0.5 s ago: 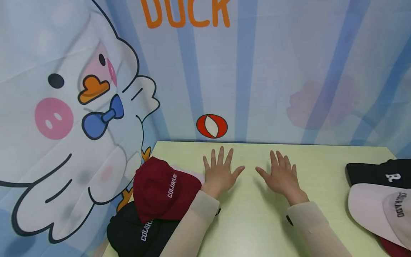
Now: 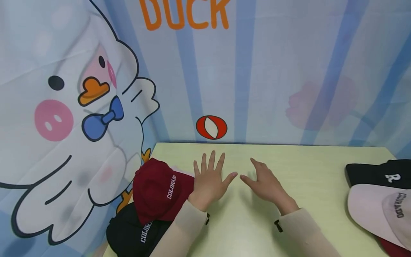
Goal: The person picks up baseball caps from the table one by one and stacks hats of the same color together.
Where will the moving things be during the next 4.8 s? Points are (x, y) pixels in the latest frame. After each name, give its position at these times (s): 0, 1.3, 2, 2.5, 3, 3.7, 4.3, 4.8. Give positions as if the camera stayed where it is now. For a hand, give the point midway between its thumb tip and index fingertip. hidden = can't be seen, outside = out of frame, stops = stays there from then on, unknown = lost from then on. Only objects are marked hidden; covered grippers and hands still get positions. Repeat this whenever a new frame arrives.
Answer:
dark red Colorado cap: (163, 190) (168, 190) (172, 184) (195, 180) (222, 190) (231, 188) (239, 177) (236, 171)
left hand: (227, 161) (148, 173) (152, 161) (178, 149) (214, 151) (227, 152) (226, 141) (221, 140)
right hand: (243, 164) (198, 185) (201, 185) (215, 162) (226, 150) (242, 158) (249, 146) (245, 142)

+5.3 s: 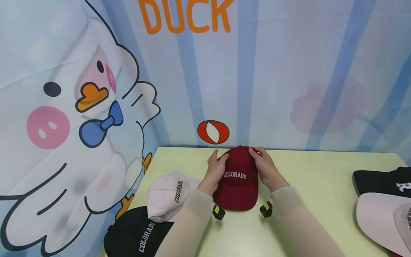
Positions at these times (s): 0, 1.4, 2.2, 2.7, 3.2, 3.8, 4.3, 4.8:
pale pink Colorado cap: (171, 195) (171, 195) (171, 195) (171, 195) (171, 195) (178, 199) stops
left hand: (220, 150) (212, 151) (210, 151) (192, 160) (164, 167) (157, 175) (163, 172) (165, 167)
right hand: (245, 148) (241, 157) (244, 158) (231, 167) (212, 188) (208, 193) stops

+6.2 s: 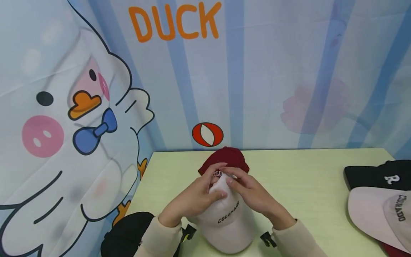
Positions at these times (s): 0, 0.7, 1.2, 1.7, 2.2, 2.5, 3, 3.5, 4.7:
pale pink Colorado cap: (225, 213) (231, 215) (241, 206) (258, 196) (273, 185) (277, 184) (278, 181) (273, 179) (262, 177)
left hand: (224, 174) (231, 177) (235, 172) (244, 159) (240, 155) (247, 157) (253, 153) (250, 157) (242, 157)
right hand: (222, 171) (234, 180) (243, 171) (263, 162) (283, 153) (286, 151) (286, 149) (278, 148) (269, 152)

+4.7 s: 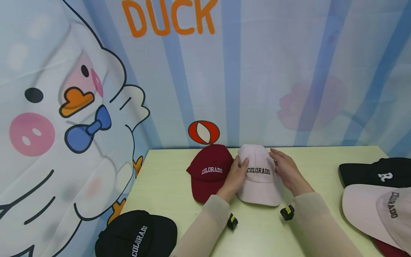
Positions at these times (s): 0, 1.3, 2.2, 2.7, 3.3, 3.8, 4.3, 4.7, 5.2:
black Colorado cap: (136, 235) (136, 235) (136, 235) (136, 235) (136, 235) (147, 233) (163, 228) (189, 222) (210, 221)
left hand: (238, 154) (232, 156) (212, 169) (168, 185) (122, 206) (114, 216) (132, 198) (163, 186) (198, 182)
right hand: (265, 149) (260, 149) (244, 158) (211, 182) (189, 210) (184, 219) (183, 218) (190, 203) (203, 186)

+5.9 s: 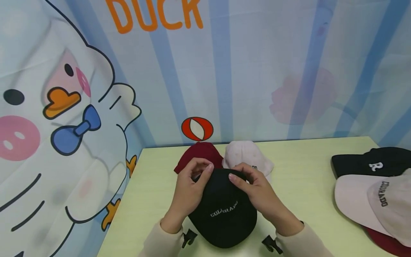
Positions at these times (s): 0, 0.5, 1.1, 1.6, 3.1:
black Colorado cap: (223, 208) (244, 191) (280, 179) (298, 175) (301, 173)
left hand: (212, 163) (224, 157) (250, 160) (267, 159) (277, 165)
right hand: (227, 173) (255, 158) (295, 149) (312, 146) (307, 145)

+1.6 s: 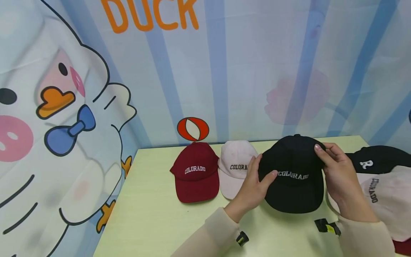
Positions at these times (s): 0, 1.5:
left hand: (262, 158) (272, 164)

